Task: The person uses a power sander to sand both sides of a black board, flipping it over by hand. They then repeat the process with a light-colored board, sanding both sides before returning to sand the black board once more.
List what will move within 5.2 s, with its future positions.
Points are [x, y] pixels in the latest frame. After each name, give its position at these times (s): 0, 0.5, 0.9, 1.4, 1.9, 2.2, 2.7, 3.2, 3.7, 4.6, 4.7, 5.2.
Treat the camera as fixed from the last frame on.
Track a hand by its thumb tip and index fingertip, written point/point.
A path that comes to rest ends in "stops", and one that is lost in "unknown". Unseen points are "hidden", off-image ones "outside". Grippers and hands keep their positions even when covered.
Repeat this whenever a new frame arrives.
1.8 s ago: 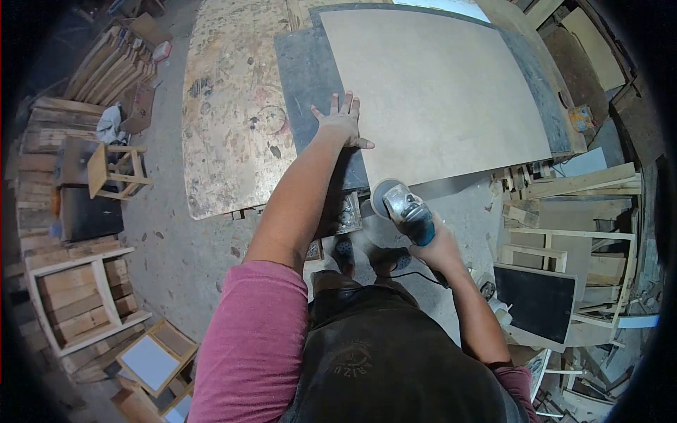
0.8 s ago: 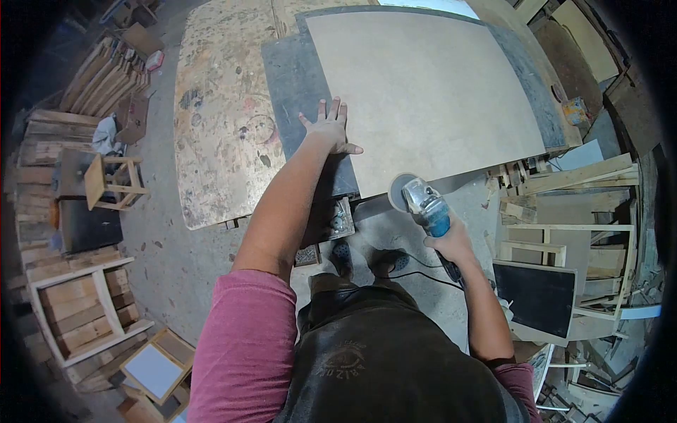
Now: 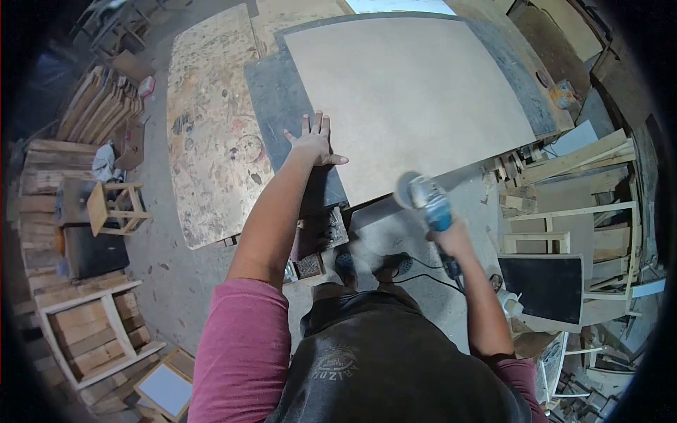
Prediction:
blue and silver power sander: [429, 202] [428, 203] [476, 185] [516, 168] [523, 167] [535, 160] [543, 158] [548, 155] [550, 153] [563, 157] [562, 158] [538, 159]
left hand: [347, 165]/[324, 117] [347, 165]/[326, 117] [347, 167]/[326, 115] [344, 165]/[328, 114] [390, 161]/[362, 109] [405, 157]/[380, 105] [403, 158]/[379, 104] [400, 158]/[380, 104] stops
right hand: [428, 235]/[437, 216] [428, 233]/[438, 211] [475, 212]/[481, 193] [515, 190]/[518, 178] [525, 188]/[526, 177] [536, 180]/[537, 171] [545, 175]/[548, 167] [547, 171]/[549, 165] [548, 168]/[549, 162] [554, 168]/[556, 164] [553, 171]/[556, 166] [539, 176]/[545, 165]

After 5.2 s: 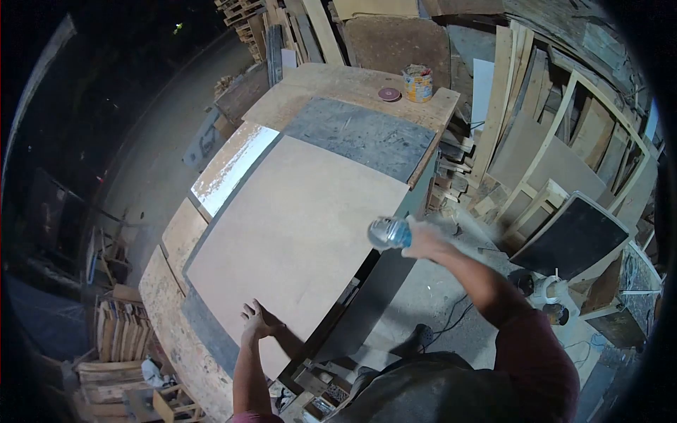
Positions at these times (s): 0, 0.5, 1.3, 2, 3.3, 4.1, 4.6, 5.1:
blue and silver power sander: [395, 234] [393, 224] [391, 230] [365, 269] [415, 197] [341, 304] [345, 293] [385, 247]
right hand: [406, 251]/[412, 225] [407, 243]/[414, 218] [406, 246]/[411, 220] [382, 286]/[387, 260] [417, 217]/[424, 201] [351, 324]/[362, 301] [354, 315]/[366, 290] [390, 267]/[399, 249]

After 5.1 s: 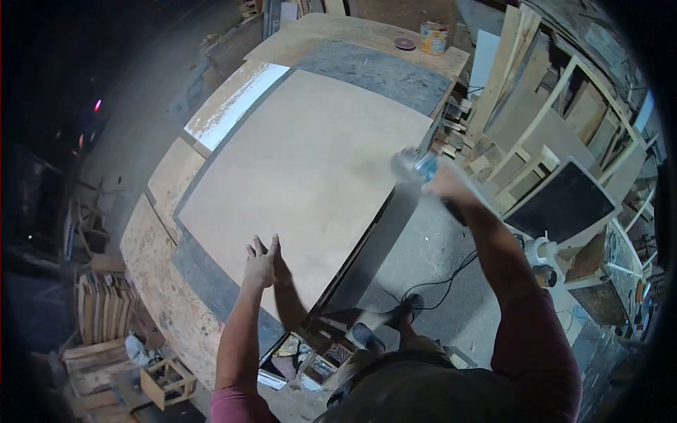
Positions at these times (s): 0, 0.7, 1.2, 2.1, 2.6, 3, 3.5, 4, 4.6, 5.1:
blue and silver power sander: [420, 168] [341, 278] [393, 206] [396, 198] [349, 273] [321, 308] [330, 295] [321, 309] [328, 307] [412, 183]
left hand: [274, 278]/[275, 235] [279, 293]/[258, 247] [264, 293]/[239, 257] [265, 295]/[239, 258] [263, 297]/[238, 260] stops
right hand: [427, 187]/[433, 172] [359, 299]/[368, 272] [394, 235]/[408, 211] [401, 224]/[412, 204] [361, 295]/[369, 269] [339, 325]/[344, 303] [343, 315]/[351, 291] [335, 321]/[331, 307] [346, 322]/[344, 303] [424, 204]/[429, 179]

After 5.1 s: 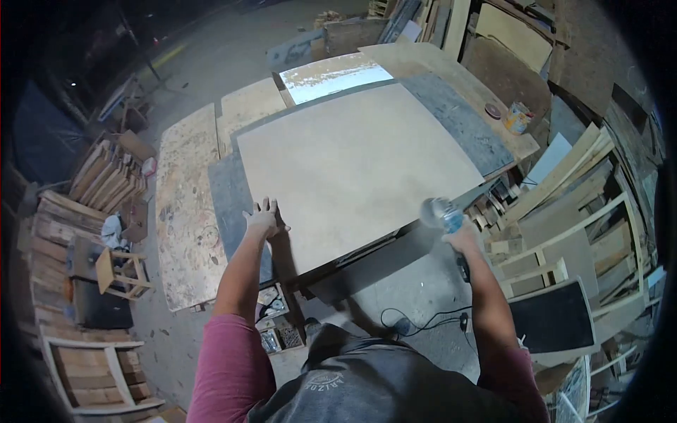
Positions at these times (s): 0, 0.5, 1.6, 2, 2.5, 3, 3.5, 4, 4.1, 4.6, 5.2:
blue and silver power sander: [446, 216] [507, 275] [523, 301] [490, 332] [454, 333] [414, 264] [496, 211] [481, 221] [493, 215] [478, 222] [482, 218]
light-colored board: [349, 169] [349, 169] [362, 115] [381, 140] [373, 166] stops
left hand: [288, 228]/[274, 202] [401, 244]/[403, 246] [404, 139]/[399, 127] [306, 141]/[315, 131] [297, 164]/[291, 160] [325, 240]/[312, 193] [323, 239]/[314, 192] [318, 237]/[314, 193] [317, 237]/[314, 193] unknown
right hand: [447, 237]/[460, 220] [506, 285]/[499, 282] [521, 288]/[521, 285] [479, 336]/[483, 332] [440, 341]/[446, 335] [419, 289]/[435, 270] [495, 229]/[506, 216] [486, 240]/[496, 224] [493, 234]/[504, 219] [484, 240]/[493, 224] [481, 238]/[492, 226]

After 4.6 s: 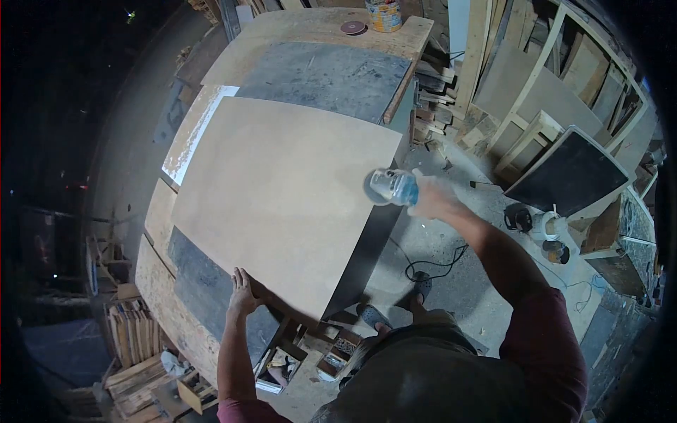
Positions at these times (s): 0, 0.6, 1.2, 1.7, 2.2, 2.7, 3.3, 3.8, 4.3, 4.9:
blue and silver power sander: [397, 188] [397, 182] [343, 290] [330, 316] [331, 320] [330, 318] [349, 305] [327, 333] [373, 255] [373, 241]
right hand: [415, 205]/[418, 173] [409, 207]/[417, 179] [356, 309]/[365, 288] [343, 334]/[347, 315] [344, 335]/[345, 317] [343, 335]/[344, 319] [367, 324]/[365, 304] [342, 344]/[341, 327] [389, 274]/[389, 253] [396, 254]/[393, 223]

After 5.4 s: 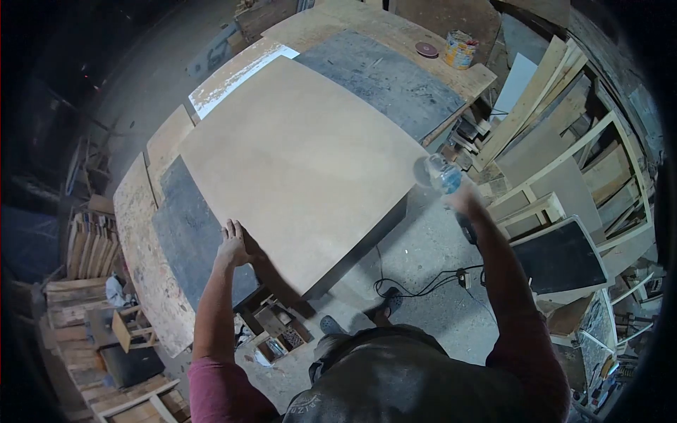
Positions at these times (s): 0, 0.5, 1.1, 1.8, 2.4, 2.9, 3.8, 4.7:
blue and silver power sander: [444, 176] [447, 175] [449, 173] [365, 255] [327, 291] [306, 312] [352, 269] [481, 172]
right hand: [444, 201]/[451, 179] [447, 199]/[455, 179] [446, 197]/[453, 176] [373, 278]/[380, 259] [336, 315]/[341, 297] [322, 326]/[319, 310] [367, 290]/[371, 274] [474, 192]/[477, 180]

